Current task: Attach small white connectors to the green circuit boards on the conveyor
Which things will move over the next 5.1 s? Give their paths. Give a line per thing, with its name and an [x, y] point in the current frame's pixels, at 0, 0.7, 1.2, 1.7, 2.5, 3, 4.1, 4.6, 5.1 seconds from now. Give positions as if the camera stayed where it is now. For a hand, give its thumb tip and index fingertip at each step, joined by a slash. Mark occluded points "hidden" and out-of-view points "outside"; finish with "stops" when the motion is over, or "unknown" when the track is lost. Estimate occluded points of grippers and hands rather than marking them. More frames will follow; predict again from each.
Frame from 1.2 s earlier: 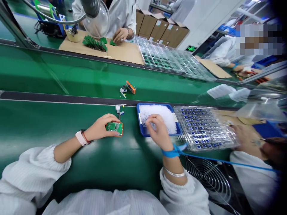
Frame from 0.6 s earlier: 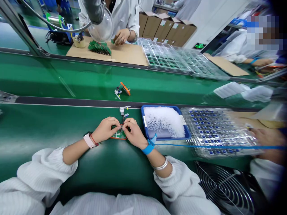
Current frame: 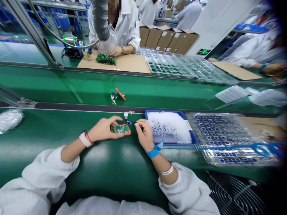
green circuit board in orange shell: [121, 129] [87, 89] [81, 91] stops
green circuit board in orange shell: [121, 94] [121, 94] [126, 108] [133, 126] [127, 138] stops
left hand: [122, 134]/[122, 120] [97, 91]/[92, 90] unknown
right hand: [136, 124]/[135, 127] [133, 127]/[132, 129] [170, 127]/[168, 128] [169, 134]/[169, 137] [135, 133]/[134, 135] [132, 133]/[132, 136] [164, 135]/[165, 138] [133, 132]/[132, 135] [133, 133]/[132, 136]

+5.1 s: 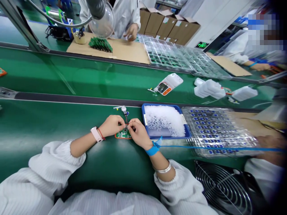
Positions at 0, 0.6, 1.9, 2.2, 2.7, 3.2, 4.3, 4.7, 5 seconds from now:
green circuit board in orange shell: [123, 133] [130, 116] [31, 78] stops
green circuit board in orange shell: [164, 89] [164, 89] [139, 82] [128, 83] [125, 116] [128, 124] [125, 137] [127, 135] [128, 135]
left hand: [124, 125]/[125, 129] [123, 119]/[124, 104] [142, 88]/[136, 89] [123, 84]/[122, 90] [117, 117]/[112, 118] [122, 131]/[124, 117] [125, 129]/[126, 132] [127, 132]/[126, 130] [128, 134]/[125, 130]
right hand: [129, 127]/[128, 130] [141, 124]/[138, 127] [131, 129]/[131, 134] [141, 128]/[139, 132] [168, 124]/[167, 125] [162, 128]/[162, 132] [130, 131]/[129, 134] [147, 128]/[146, 130] [161, 129]/[162, 133]

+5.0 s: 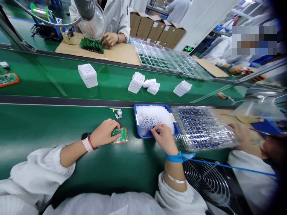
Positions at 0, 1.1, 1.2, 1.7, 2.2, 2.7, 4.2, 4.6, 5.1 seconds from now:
green circuit board in orange shell: [119, 136] [115, 138] [116, 137] [116, 139] [74, 67] [74, 85] [43, 80] stops
left hand: [121, 135]/[118, 131] [120, 131]/[120, 133] [119, 130]/[120, 133] [121, 143]/[122, 128] [77, 70]/[77, 69] [77, 84]/[70, 78] [93, 104]/[94, 100] stops
right hand: [152, 128]/[153, 132] [124, 131]/[123, 134] [124, 131]/[123, 134] [124, 131]/[123, 133] [131, 129]/[129, 130] [140, 126]/[139, 126] [158, 119]/[158, 120] [155, 127]/[155, 129] [159, 126]/[158, 129]

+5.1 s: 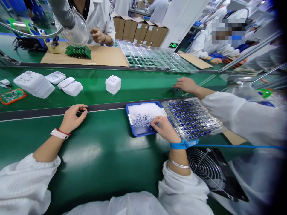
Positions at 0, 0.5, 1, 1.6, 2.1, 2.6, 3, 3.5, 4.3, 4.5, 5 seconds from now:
left hand: [86, 111]/[87, 107] [87, 112]/[88, 110] [88, 113]/[89, 111] [88, 113]/[89, 112] stops

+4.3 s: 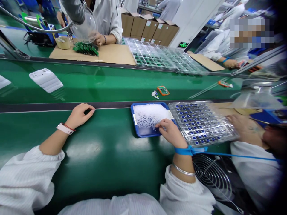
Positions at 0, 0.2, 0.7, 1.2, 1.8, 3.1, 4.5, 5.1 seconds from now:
green circuit board in orange shell: [163, 91] [163, 91] [163, 91] [163, 91] [163, 91] [131, 90] [114, 126] [107, 136]
left hand: [95, 110]/[95, 111] [95, 111]/[95, 111] [94, 111]/[95, 111] [95, 111]/[95, 112] [94, 111]/[95, 112] [135, 96]/[131, 85] [112, 130]/[112, 116] [110, 137]/[111, 124]
right hand: [161, 127]/[155, 128] [161, 128]/[156, 129] [162, 128]/[156, 131] [161, 125]/[156, 123] [156, 125]/[151, 123] [153, 121]/[152, 123] [158, 124]/[157, 127] [158, 123]/[157, 126]

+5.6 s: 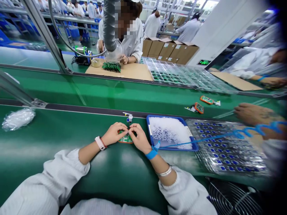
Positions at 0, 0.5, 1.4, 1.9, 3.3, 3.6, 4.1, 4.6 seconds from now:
green circuit board in orange shell: [126, 137] [126, 137] [127, 136] [127, 136] [126, 136] [129, 136] [124, 93] [118, 97]
green circuit board in orange shell: [199, 108] [199, 108] [199, 108] [199, 108] [199, 108] [199, 108] [199, 108] [179, 103]
left hand: [128, 132]/[129, 133] [127, 132]/[128, 135] [128, 133]/[127, 133] [128, 132]/[127, 132] [127, 134]/[126, 129] [127, 142]/[128, 126] [123, 97]/[119, 86] unknown
right hand: [129, 132]/[129, 134] [129, 132]/[129, 135] [174, 139]/[174, 142] [172, 139]/[172, 142] [130, 131]/[130, 134] [139, 123]/[136, 124] stops

